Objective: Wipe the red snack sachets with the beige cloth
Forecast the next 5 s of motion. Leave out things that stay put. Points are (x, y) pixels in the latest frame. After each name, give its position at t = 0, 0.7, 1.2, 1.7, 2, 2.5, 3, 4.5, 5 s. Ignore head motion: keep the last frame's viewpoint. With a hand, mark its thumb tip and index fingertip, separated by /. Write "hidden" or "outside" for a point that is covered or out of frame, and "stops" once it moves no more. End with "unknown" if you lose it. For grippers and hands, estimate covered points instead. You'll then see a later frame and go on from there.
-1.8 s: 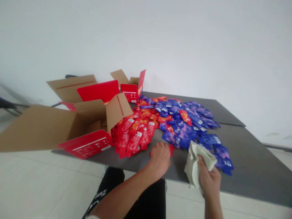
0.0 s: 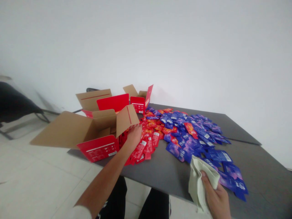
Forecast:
beige cloth: (201, 181) (201, 181) (199, 190) (199, 191) (196, 185) (200, 187) (198, 194) (177, 162) (166, 155)
red snack sachet: (191, 130) (191, 130) (191, 130) (191, 130) (190, 131) (188, 127) (179, 143) (160, 161) (160, 163)
left hand: (138, 130)/(141, 127) (140, 138)/(143, 132) (179, 153)/(179, 155) (198, 134)/(196, 128) (192, 128)/(189, 123) (196, 122)/(195, 118) (190, 159)/(197, 157) (162, 188)/(165, 179) (162, 190)/(164, 179)
right hand: (200, 173)/(200, 174) (200, 174)/(200, 174) (199, 179)/(193, 175) (200, 182)/(191, 174) (201, 184)/(189, 175) (202, 181)/(191, 173) (196, 186)/(191, 183) (178, 161)/(176, 156) (167, 155)/(162, 148)

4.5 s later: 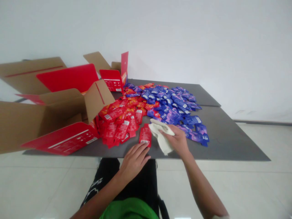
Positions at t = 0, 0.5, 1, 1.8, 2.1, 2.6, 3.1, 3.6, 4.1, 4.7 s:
beige cloth: (161, 134) (150, 129) (150, 127) (144, 147) (149, 129) (147, 134) (147, 140) (144, 145) (148, 137) (150, 131)
right hand: (161, 133)/(159, 128) (151, 129)/(146, 124) (151, 128)/(146, 124) (147, 144)/(141, 138) (150, 129)/(145, 124) (147, 132)/(143, 127) (147, 138)/(141, 133) (147, 143)/(141, 137) (150, 135)/(144, 130) (152, 128)/(147, 123)

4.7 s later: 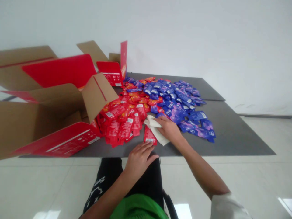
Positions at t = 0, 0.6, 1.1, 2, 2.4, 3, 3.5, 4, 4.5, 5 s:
beige cloth: (156, 128) (177, 142) (178, 144) (178, 145) (178, 146) (177, 146) (176, 151) (179, 152) (180, 155) (181, 159)
red snack sachet: (150, 134) (151, 125) (150, 124) (120, 102) (115, 109) (118, 110) hidden hidden hidden hidden
red snack sachet: hidden hidden hidden hidden hidden hidden hidden (158, 100) (163, 101) (156, 133)
left hand: (157, 154)/(156, 146) (155, 132)/(152, 131) (150, 127)/(151, 127) (122, 108)/(130, 101) (119, 115)/(127, 109) (131, 123)/(134, 117) (158, 110)/(156, 111) (158, 105)/(153, 101) (158, 103)/(155, 105) (153, 131)/(151, 131)
right hand: (157, 125)/(152, 120) (176, 137)/(174, 134) (176, 137)/(173, 136) (176, 140)/(173, 138) (176, 140)/(173, 139) (176, 141)/(172, 138) (176, 146)/(170, 144) (177, 147)/(172, 148) (178, 148)/(174, 150) (180, 156)/(176, 154)

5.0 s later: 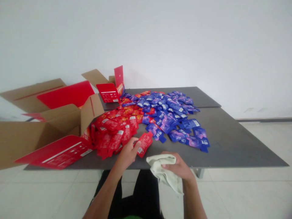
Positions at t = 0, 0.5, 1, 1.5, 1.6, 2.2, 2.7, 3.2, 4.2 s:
beige cloth: (163, 170) (165, 154) (141, 152) (141, 155) (147, 144) (146, 144) (141, 152) (140, 153) (138, 156)
red snack sachet: (144, 144) (142, 148) (141, 143) (143, 143) (140, 151) (140, 150) (141, 144) stops
left hand: (140, 142)/(139, 142) (144, 169)/(147, 160) (141, 170)/(146, 164) stops
right hand: (161, 166)/(160, 165) (164, 147)/(162, 146) (144, 149)/(137, 144) (144, 152)/(137, 147) (148, 144)/(143, 139) (148, 144)/(141, 138) (146, 151)/(138, 143) (146, 152)/(138, 145) (143, 154)/(136, 147)

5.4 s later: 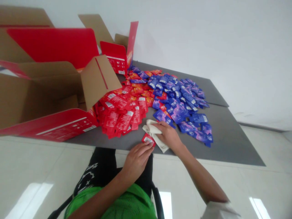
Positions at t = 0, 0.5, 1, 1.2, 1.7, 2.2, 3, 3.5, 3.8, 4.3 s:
beige cloth: (155, 133) (151, 139) (174, 136) (184, 143) (183, 142) (183, 143) (182, 145) (183, 145) (182, 150) (181, 154)
red snack sachet: (149, 139) (153, 128) (154, 132) (157, 130) (154, 137) (138, 107) (121, 106) (123, 104) hidden hidden
left hand: (149, 154)/(156, 148) (150, 154)/(155, 150) (159, 145)/(158, 137) (160, 135)/(156, 123) (161, 129)/(159, 125) (144, 106)/(147, 109) (121, 112)/(130, 113) (147, 143)/(150, 139) (158, 163)/(162, 164) (150, 105)/(153, 103)
right hand: (156, 132)/(151, 126) (153, 140)/(147, 133) (177, 133)/(175, 129) (186, 138)/(185, 136) (186, 139)/(185, 137) (185, 140)/(184, 137) (184, 141)/(183, 137) (184, 141)/(182, 137) (183, 144)/(180, 143) (183, 148)/(178, 144)

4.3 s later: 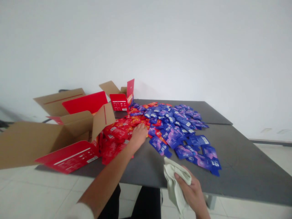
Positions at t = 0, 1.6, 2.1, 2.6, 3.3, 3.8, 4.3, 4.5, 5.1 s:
beige cloth: (176, 184) (173, 179) hidden hidden (173, 189) (172, 186) (172, 185) (173, 187) (175, 193)
red snack sachet: hidden hidden hidden hidden hidden hidden (137, 116) (136, 113) (149, 158)
left hand: (144, 133)/(147, 130) (125, 115)/(127, 116) unknown

